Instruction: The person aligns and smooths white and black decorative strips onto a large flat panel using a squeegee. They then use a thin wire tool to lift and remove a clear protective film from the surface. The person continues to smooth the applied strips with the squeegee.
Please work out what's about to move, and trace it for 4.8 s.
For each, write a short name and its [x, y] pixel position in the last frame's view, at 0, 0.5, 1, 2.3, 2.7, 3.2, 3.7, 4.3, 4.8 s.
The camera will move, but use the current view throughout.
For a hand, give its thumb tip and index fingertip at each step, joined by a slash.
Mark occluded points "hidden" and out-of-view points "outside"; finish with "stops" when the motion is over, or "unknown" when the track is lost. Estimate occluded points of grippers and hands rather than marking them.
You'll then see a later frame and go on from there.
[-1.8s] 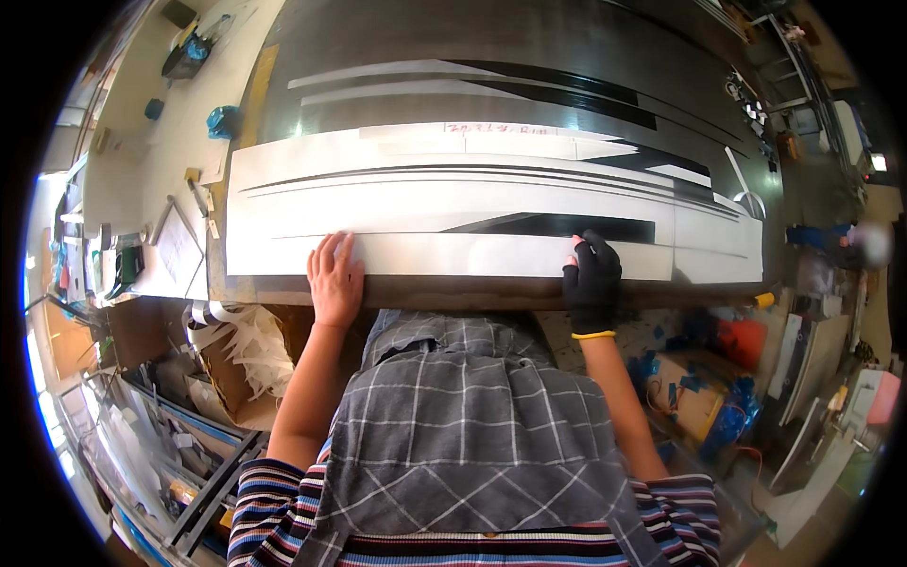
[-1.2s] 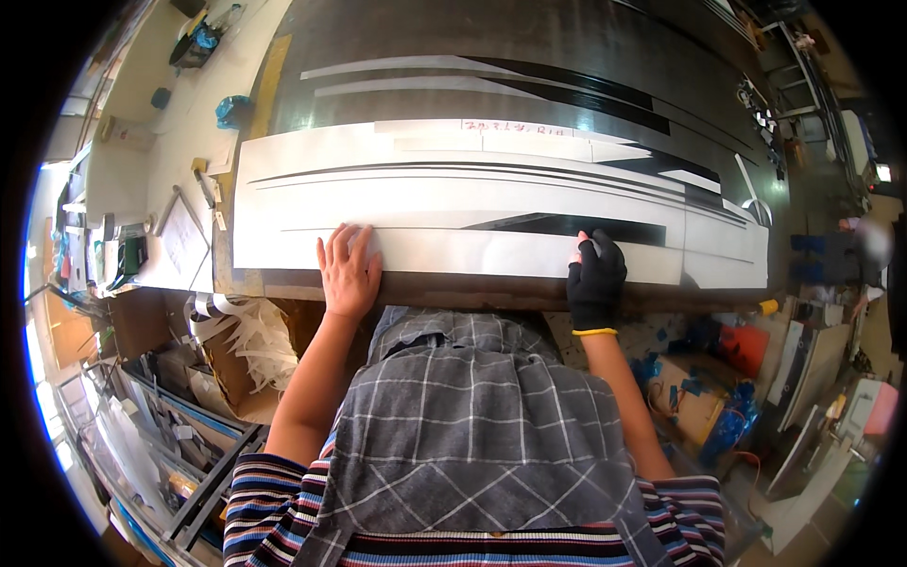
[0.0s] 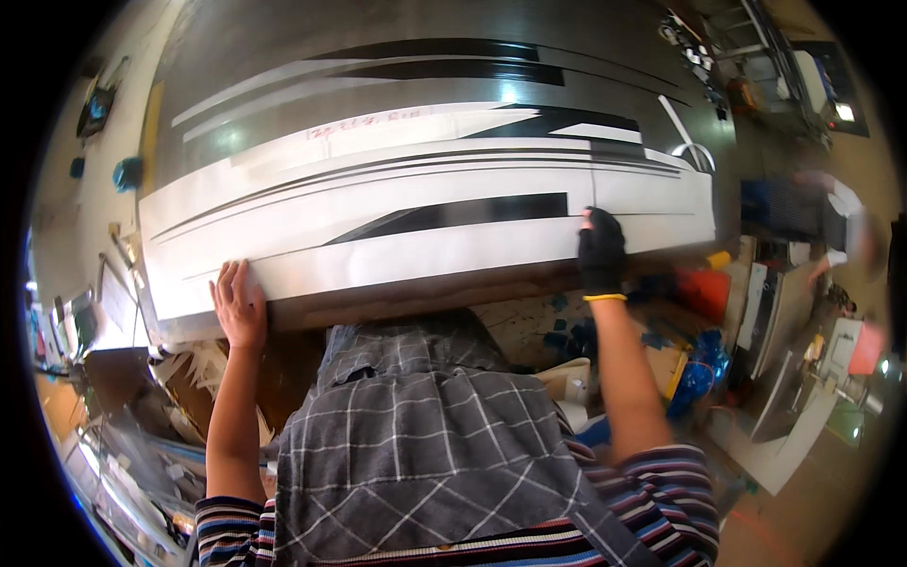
black and grey tapered decal strip: [404, 220] [404, 220] [404, 220] [404, 220] [404, 220] [404, 220] [403, 222] [361, 93] [344, 49]
left hand: [252, 286]/[243, 261] [269, 282]/[256, 255] [276, 278]/[264, 250] [320, 294]/[309, 253] [306, 286]/[291, 248] [299, 285]/[287, 252] [275, 288]/[252, 270] [344, 287]/[316, 282] [342, 294]/[316, 287]
right hand: [586, 227]/[587, 215] [345, 267]/[339, 251] [294, 270]/[294, 258] [267, 252]/[262, 243] [359, 254]/[357, 241] [475, 235]/[480, 222] [639, 225]/[639, 217] [633, 103]/[637, 101] [620, 60]/[622, 57]

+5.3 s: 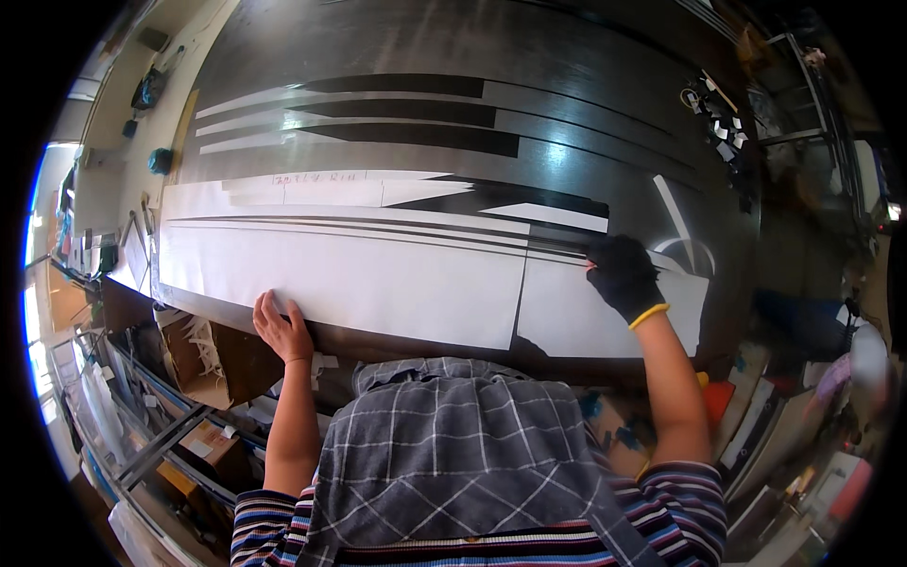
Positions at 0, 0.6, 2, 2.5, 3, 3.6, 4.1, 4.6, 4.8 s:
black and grey tapered decal strip: [418, 191] [418, 191] [453, 197] [452, 196] [428, 189] [438, 214] [434, 217] [417, 201] [423, 216]
thin black pinstripe: [397, 237] [357, 277] [451, 315] stops
short white pointed backing piece: [546, 214] [546, 214] [563, 212] [568, 208] [580, 211] [535, 250] [565, 244] [651, 232] [664, 269]
long white backing paper strip: hidden hidden [363, 193] [363, 190] [325, 192] [351, 215] [329, 222] [318, 221] [325, 227]
left hand: [289, 306]/[271, 294] [302, 290]/[275, 284] [450, 239]/[445, 216] [544, 274]/[544, 239] [508, 242]/[507, 209] [481, 234]/[494, 227] [462, 244]/[471, 233] [404, 225]/[417, 226] [429, 248]/[441, 240]
right hand: [591, 265]/[596, 264] [595, 293]/[600, 288] [627, 213]/[625, 210] [634, 210]/[625, 207] [683, 229]/[677, 217] [519, 243]/[537, 236] [560, 237]/[569, 234] [688, 260]/[704, 254] [577, 271]/[612, 225]

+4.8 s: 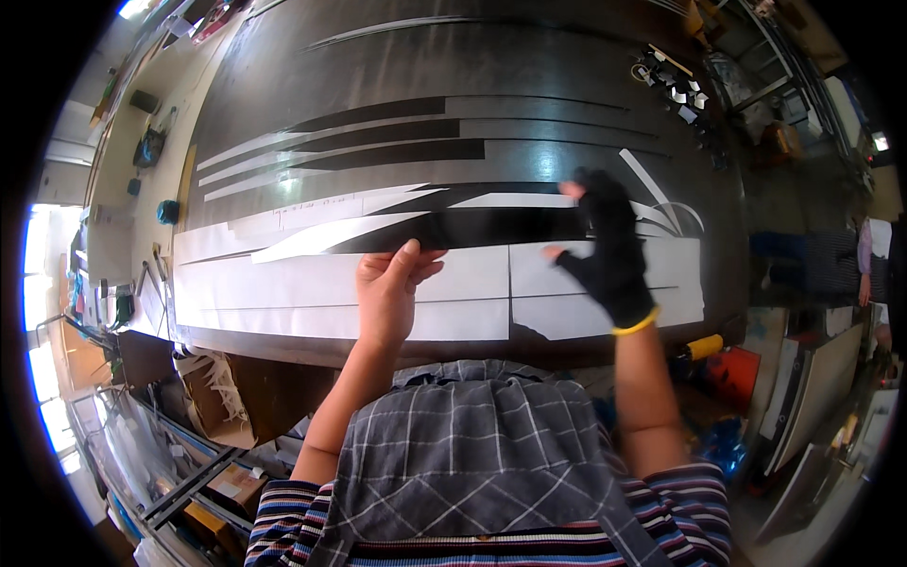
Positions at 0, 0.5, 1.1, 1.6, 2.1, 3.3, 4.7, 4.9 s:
black and grey tapered decal strip: [411, 230] [407, 297] [434, 325] [460, 328] [466, 328] [421, 336] stops
long white backing paper strip: [319, 238] [301, 274] [333, 322] [338, 332] [335, 331] [292, 344] hidden hidden
left hand: [411, 244]/[421, 237] [346, 293]/[349, 292] [429, 338]/[424, 327] [457, 335]/[457, 310] [460, 324]/[456, 319] [233, 352]/[236, 358] [343, 385]/[349, 375] [355, 382]/[363, 373]
right hand: [553, 246]/[570, 192] [511, 313]/[512, 285] [515, 336]/[524, 319] [518, 334]/[528, 322] [518, 335]/[528, 323] [534, 327]/[541, 321] [533, 366]/[534, 347] [539, 363]/[538, 348]

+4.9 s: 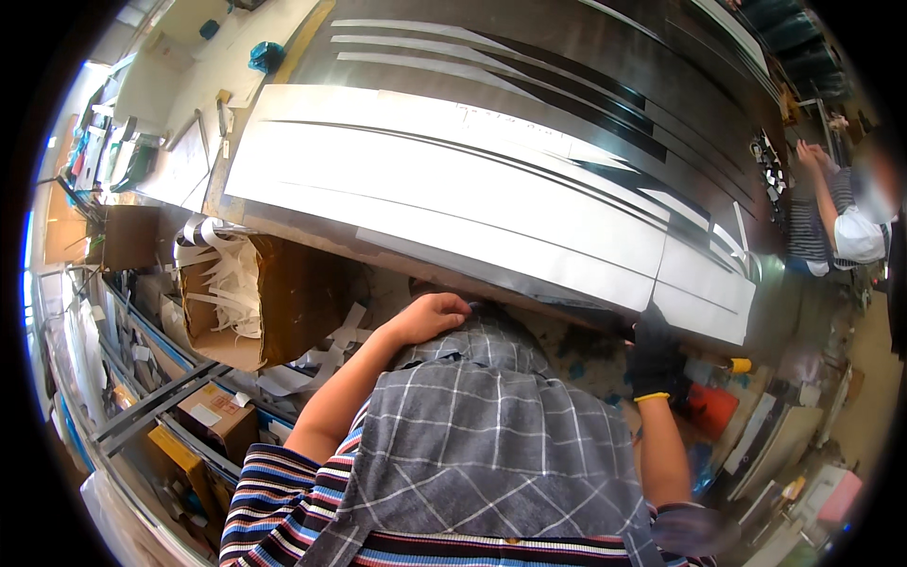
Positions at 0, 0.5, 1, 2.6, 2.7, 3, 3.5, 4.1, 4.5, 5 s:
black and grey tapered decal strip: [524, 286] [549, 267] [518, 258] [422, 221] [422, 221] [423, 221] [422, 226] [431, 232] [447, 241] [443, 239]
wide white tapered backing film: hidden hidden [589, 283] hidden hidden hidden hidden [486, 243] [523, 261] [512, 253]
left hand: [462, 319]/[468, 312] [451, 259]/[429, 231] [364, 222]/[356, 211] [305, 214]/[300, 202] [305, 214]/[300, 202] [305, 213]/[299, 200] [305, 214]/[299, 191] [300, 215]/[299, 194] stops
right hand: [631, 343]/[638, 329] [689, 325]/[692, 319] [644, 297]/[645, 279] [335, 198]/[342, 196] [334, 198]/[342, 196] [335, 198]/[341, 194] [331, 197]/[338, 194] [503, 253]/[522, 262] [548, 260]/[565, 265] [545, 256]/[564, 261]

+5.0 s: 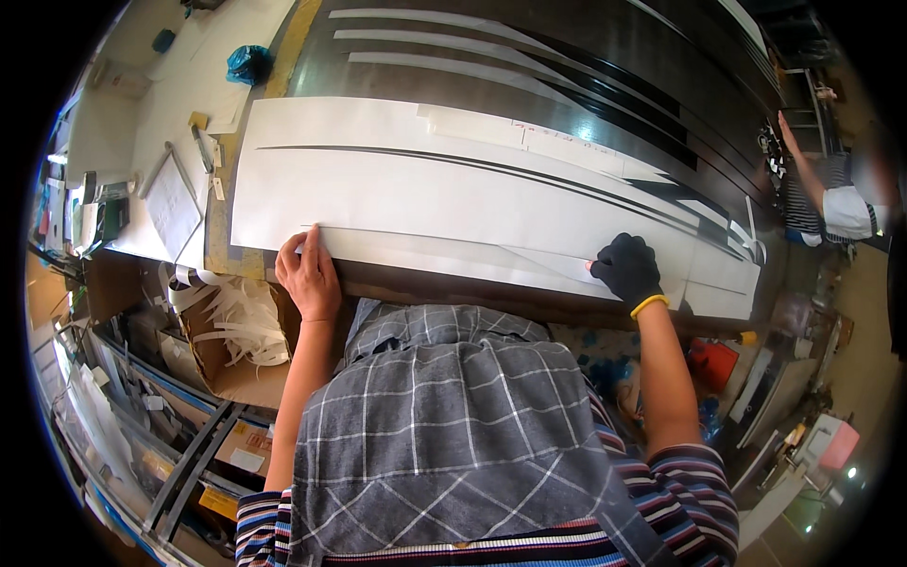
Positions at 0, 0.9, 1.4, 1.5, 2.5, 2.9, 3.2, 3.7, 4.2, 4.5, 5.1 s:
black and grey tapered decal strip: [496, 261] [543, 270] [551, 271] [554, 272] [562, 268] [547, 266] [510, 254] stops
wide white tapered backing film: [560, 265] [591, 278] [603, 280] [606, 280] [619, 279] [612, 279] stops
left hand: [320, 249]/[315, 228] [502, 295]/[507, 247] [517, 298]/[518, 249] [537, 303]/[543, 255] [546, 302]/[557, 256] [571, 303]/[586, 260] unknown
right hand: [591, 266]/[607, 268] [627, 280]/[641, 281] [644, 279]/[655, 282] [644, 279]/[655, 282] [657, 297]/[669, 288] [664, 287]/[655, 289] [661, 298]/[657, 289] [632, 301]/[664, 274] [474, 306]/[499, 252] [528, 289]/[567, 247] [658, 286]/[671, 280]

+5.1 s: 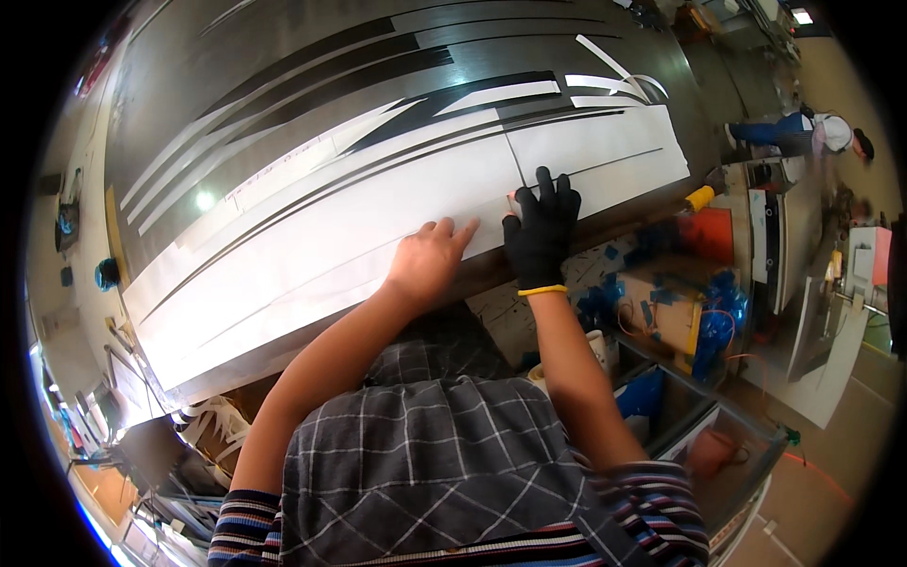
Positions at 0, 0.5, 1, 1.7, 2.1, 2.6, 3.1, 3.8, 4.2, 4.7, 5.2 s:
wide white tapered backing film: [485, 220] [485, 220] [485, 220] [481, 221] [393, 266] hidden hidden hidden hidden hidden hidden
yellow-handled squeegee: [693, 201] [693, 201] [693, 201] [693, 201] [693, 201] [690, 212] [438, 319] [240, 399] [227, 389] [549, 249] [701, 180]
left hand: [456, 251]/[471, 222] [470, 244]/[482, 209] [470, 248]/[480, 206] [472, 255]/[487, 222] [373, 289]/[371, 289] [240, 449]/[237, 448] [223, 447]/[220, 449] [265, 435]/[254, 429] [281, 417]/[277, 407] [306, 380]/[303, 376] [365, 363]/[365, 358]
right hand: [511, 214]/[520, 199] [489, 238]/[498, 218] [509, 210]/[518, 200] [475, 251]/[489, 215] [596, 192]/[626, 165] [686, 187]/[695, 189] [456, 333]/[464, 316] [279, 390]/[281, 368] [260, 381]/[261, 357] [539, 265]/[549, 256] [690, 192]/[698, 196]

